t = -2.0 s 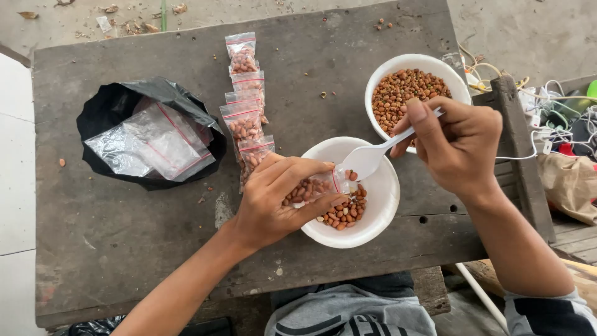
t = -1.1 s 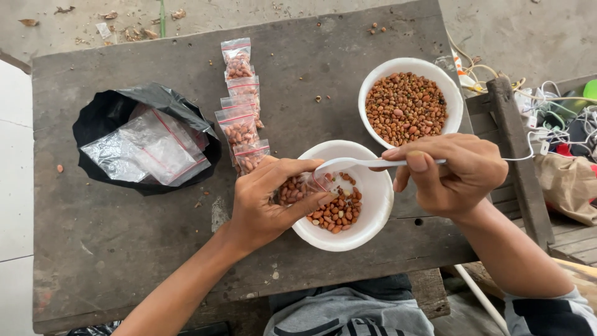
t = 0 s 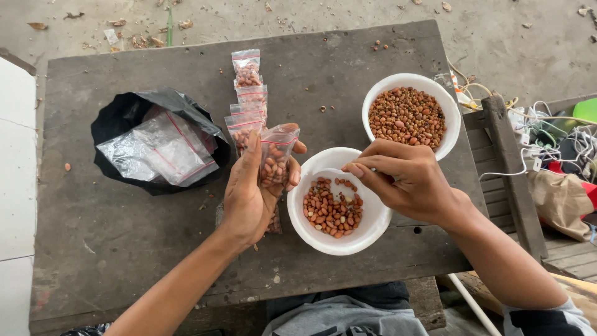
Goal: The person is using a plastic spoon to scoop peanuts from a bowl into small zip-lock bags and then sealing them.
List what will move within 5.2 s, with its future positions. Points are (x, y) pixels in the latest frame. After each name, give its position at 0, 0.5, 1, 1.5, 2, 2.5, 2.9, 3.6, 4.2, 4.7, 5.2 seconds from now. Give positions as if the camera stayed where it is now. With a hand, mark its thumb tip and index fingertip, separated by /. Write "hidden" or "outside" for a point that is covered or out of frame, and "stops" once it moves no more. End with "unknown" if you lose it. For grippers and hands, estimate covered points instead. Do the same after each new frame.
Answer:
white plastic spoon: (347, 172) (356, 178) (380, 164) (399, 158) (384, 179) (405, 159) (360, 173) (355, 176) (355, 176) (355, 176) (334, 149)
small zip-lock bag of peanuts: (276, 157) (280, 164) (296, 164) (319, 195) (315, 194) (292, 161) (271, 147) (277, 157) (275, 154) (278, 158) (276, 163)
white bowl with fewer peanuts: (340, 201) (340, 201) (340, 201) (340, 201) (340, 201) (340, 201) (340, 201) (340, 201) (331, 187) (325, 162) (325, 162)
left hand: (250, 139)/(293, 141) (260, 151)/(296, 138) (287, 168)/(303, 142) (341, 207)/(328, 172) (340, 203)/(325, 172) (295, 162)/(305, 138) (288, 156)/(295, 116) (276, 146)/(304, 127) (297, 166)/(292, 117) (289, 158)/(304, 126) (258, 142)/(301, 125)
right hand: (354, 161)/(345, 168) (359, 158)/(357, 172) (404, 122)/(389, 148) (440, 107)/(418, 139) (431, 157)/(399, 171) (483, 147)/(442, 156) (362, 157)/(368, 172) (345, 234)/(345, 194) (342, 230)/(344, 204) (350, 175)/(355, 135) (357, 145)/(360, 138)

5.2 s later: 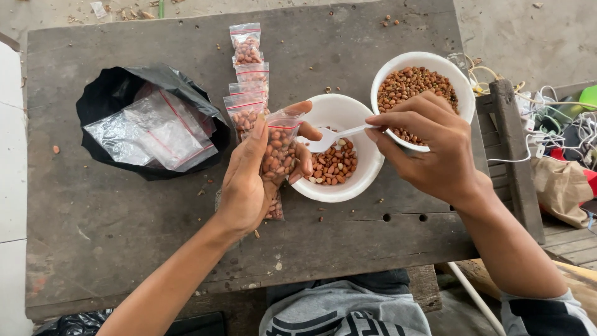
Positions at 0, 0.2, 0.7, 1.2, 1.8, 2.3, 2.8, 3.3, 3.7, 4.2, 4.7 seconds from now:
white plastic spoon: (343, 133) (342, 134) (339, 142) (344, 153) (354, 155) (382, 124) (385, 146) (428, 113) (370, 138) (374, 143) (376, 142)
small zip-lock bag of peanuts: (281, 147) (281, 147) (280, 149) (282, 149) (288, 148) (295, 159) (305, 164) (302, 158) (297, 149) (300, 150) (304, 151)
left hand: (263, 124)/(308, 106) (264, 123)/(307, 109) (265, 124)/(308, 110) (266, 127)/(309, 111) (278, 131)/(310, 109) (326, 166)/(307, 120) (335, 170)/(320, 130) (329, 168)/(313, 123) (311, 149)/(310, 115) (313, 150)/(313, 116) (320, 154)/(316, 116)
right hand: (367, 129)/(371, 121) (360, 137)/(363, 115) (356, 148)/(348, 138) (369, 144)/(359, 138) (379, 140)/(374, 132) (424, 102)/(424, 92) (428, 141)/(428, 132) (494, 110)/(497, 90) (387, 134)/(389, 119) (395, 119)/(400, 105) (395, 113)/(395, 102)

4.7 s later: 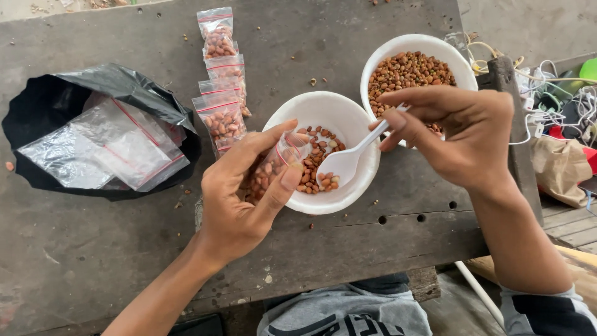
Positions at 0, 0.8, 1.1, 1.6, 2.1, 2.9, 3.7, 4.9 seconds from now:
white plastic spoon: (362, 147) (380, 136) (382, 147) (343, 135) (356, 143) stops
small zip-lock bag of peanuts: (278, 165) (295, 177) (290, 177) (221, 135) (268, 172) (314, 118) (337, 144) (332, 148)
left hand: (297, 168)/(290, 122) (321, 186)/(304, 141) (313, 184)/(299, 139) (209, 125)/(245, 80) (290, 185)/(314, 114) (300, 138)/(301, 115) (328, 153)/(330, 131) (353, 188)/(347, 128)
right hand: (382, 113)/(383, 100) (436, 108)/(435, 99) (456, 149)/(472, 133) (370, 128)/(380, 121) (339, 198)/(338, 176) (346, 167)/(360, 62) (364, 114)/(357, 113) (364, 115)/(358, 118)

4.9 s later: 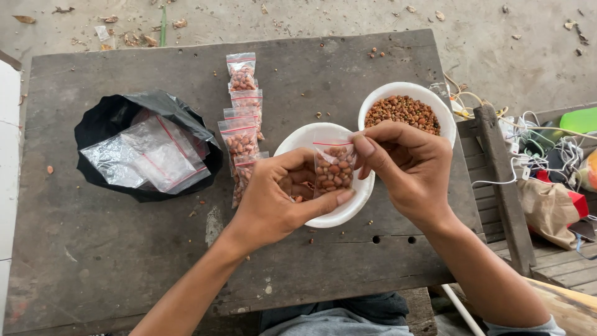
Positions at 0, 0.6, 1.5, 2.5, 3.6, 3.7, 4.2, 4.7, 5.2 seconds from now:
small zip-lock bag of peanuts: (333, 167) (330, 173) (327, 178) (334, 170) (337, 175) (335, 175) (332, 167) (341, 160) (337, 178)
left hand: (349, 200)/(346, 152) (347, 197)/(345, 173) (340, 186)/(343, 161) (326, 166)/(326, 155) (332, 173)/(337, 164) (332, 171)/(334, 167) (317, 151)/(306, 135) (343, 171)/(340, 148) (332, 168)/(341, 163)
right hand: (359, 142)/(355, 144) (353, 153)/(350, 154) (352, 153)/(350, 153) (352, 151)/(350, 151) (343, 171)/(347, 165) (341, 174)/(346, 168) (349, 158)/(351, 162) (342, 159)/(339, 159) (344, 158)/(348, 150)

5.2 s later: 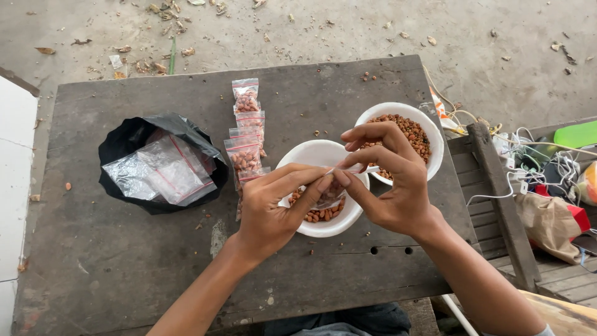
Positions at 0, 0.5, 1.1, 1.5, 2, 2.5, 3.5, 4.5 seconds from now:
small zip-lock bag of peanuts: (331, 188) (330, 187) (321, 191) (320, 186) (324, 187) (324, 173) (325, 183) (332, 180)
left hand: (327, 178)/(335, 174) (325, 174)/(329, 168) (315, 171)/(319, 168) (312, 165)/(315, 162) (324, 174)/(326, 170) (314, 165)/(311, 149) (327, 178)/(329, 173) (322, 176)/(320, 170)
right hand: (337, 170)/(341, 163) (335, 172)/(339, 171) (333, 171)/(343, 181) (343, 162)/(341, 169) (334, 177)/(341, 179) (337, 174)/(339, 177) (333, 175)/(335, 166) (343, 166)/(345, 165)

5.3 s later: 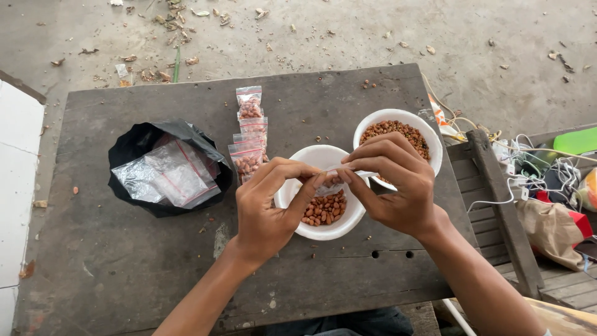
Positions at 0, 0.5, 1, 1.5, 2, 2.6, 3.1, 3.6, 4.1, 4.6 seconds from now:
small zip-lock bag of peanuts: (330, 181) (333, 183) (333, 181) (352, 195) (353, 243) (320, 171) (331, 183) (332, 182) (334, 186) (326, 186)
left hand: (320, 173)/(318, 171) (323, 178)/(323, 176) (339, 199)/(323, 161) (339, 205)/(326, 153) (325, 187)/(315, 154) (331, 195)/(324, 178) (339, 216)/(336, 174) (339, 216)/(335, 174) (320, 183)/(323, 177) (319, 174)/(319, 171)
right hand: (341, 167)/(345, 171) (341, 170)/(344, 171) (339, 173)/(336, 176) (363, 191)/(361, 185) (360, 242)/(358, 239) (322, 181)/(322, 162) (331, 189)/(330, 178) (332, 191)/(330, 176) (336, 184)/(331, 169) (338, 176)/(342, 174)

